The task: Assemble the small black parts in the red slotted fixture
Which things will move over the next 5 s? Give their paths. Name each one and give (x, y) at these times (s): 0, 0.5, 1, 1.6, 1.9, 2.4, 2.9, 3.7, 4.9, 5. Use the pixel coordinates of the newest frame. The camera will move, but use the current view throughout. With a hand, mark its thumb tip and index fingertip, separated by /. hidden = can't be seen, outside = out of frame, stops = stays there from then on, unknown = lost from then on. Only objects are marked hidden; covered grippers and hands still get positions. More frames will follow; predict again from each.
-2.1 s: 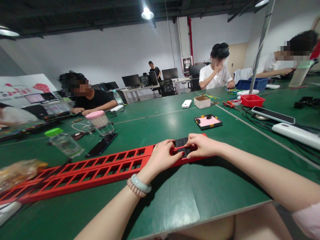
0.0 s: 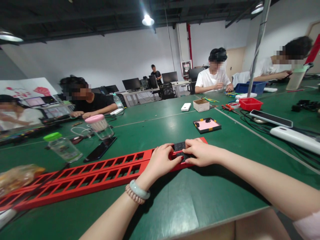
small black block: (198, 124) (198, 124) (198, 124) (201, 124) (202, 124) (203, 121) (207, 121) hidden (192, 154) (192, 154)
left hand: (181, 157)/(175, 156) (181, 157)/(175, 157) (181, 158)/(173, 158) (181, 158)/(174, 159) (181, 158)/(173, 158) (181, 158)/(173, 158) (181, 158)/(173, 159) (173, 156)/(175, 156) stops
right hand: (185, 163)/(187, 159) (176, 181)/(183, 159) (202, 125)/(203, 126) (197, 131)/(195, 123) (198, 128)/(199, 129) (205, 126)/(201, 122) (204, 123)/(206, 123) (194, 133)/(194, 133) (193, 164)/(190, 150) (193, 164)/(190, 150)

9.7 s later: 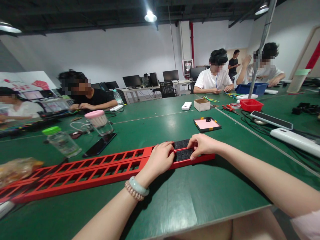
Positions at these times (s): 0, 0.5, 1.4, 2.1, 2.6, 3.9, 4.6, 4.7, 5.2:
right hand: (191, 161)/(189, 151) (191, 162)/(190, 154) (187, 141)/(189, 139) (212, 121)/(210, 119) (209, 121)/(207, 118) (210, 123)/(206, 120) (213, 124)/(211, 121) (213, 123)/(213, 120) (214, 123)/(216, 122)

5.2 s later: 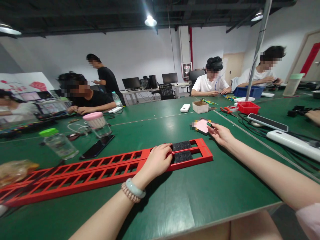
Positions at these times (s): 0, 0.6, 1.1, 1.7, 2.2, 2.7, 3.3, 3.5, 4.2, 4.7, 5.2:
small black block: (210, 125) (202, 129) (195, 146) (194, 150) (194, 150) (194, 151) (193, 153) stops
right hand: (212, 125)/(214, 124) (202, 130)/(202, 128) (195, 154)/(192, 144) (194, 158)/(190, 148) (194, 158)/(189, 150) (195, 159)/(191, 150) (195, 159)/(192, 154) (194, 159)/(192, 154) (194, 159)/(192, 155) stops

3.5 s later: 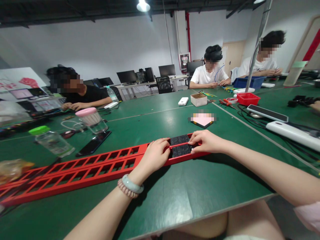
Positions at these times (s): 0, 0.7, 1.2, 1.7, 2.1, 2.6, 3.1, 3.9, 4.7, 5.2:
row of black blocks: (179, 140) (179, 140) (179, 140) (179, 140) (179, 140) (179, 140) (179, 140) (179, 140) (172, 142) (188, 126)
left hand: (169, 148)/(170, 151) (169, 148)/(170, 151) (169, 148)/(170, 151) (170, 148)/(171, 151) (170, 148)/(170, 151) (170, 148)/(170, 151) (170, 148)/(171, 151) (169, 148)/(170, 152) (166, 148)/(170, 146) (165, 147)/(170, 144)
right hand: (192, 153)/(189, 149) (191, 154)/(190, 150) (191, 154)/(191, 151) (191, 154)/(191, 152) (191, 154)/(191, 152) (192, 154)/(190, 151) (192, 154)/(191, 152) (192, 154)/(190, 151) (170, 142)/(178, 138) unknown

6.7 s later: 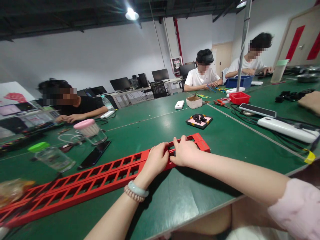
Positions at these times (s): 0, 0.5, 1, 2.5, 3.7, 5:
small black block: hidden hidden hidden hidden (198, 120) (177, 137)
left hand: (167, 151)/(172, 145) (167, 151)/(172, 145) (168, 150)/(172, 146) (166, 152)/(171, 147) (170, 152)/(172, 154) (172, 151)/(172, 155)
right hand: (171, 157)/(176, 138) (175, 153)/(179, 143) (181, 141)/(184, 142) unknown

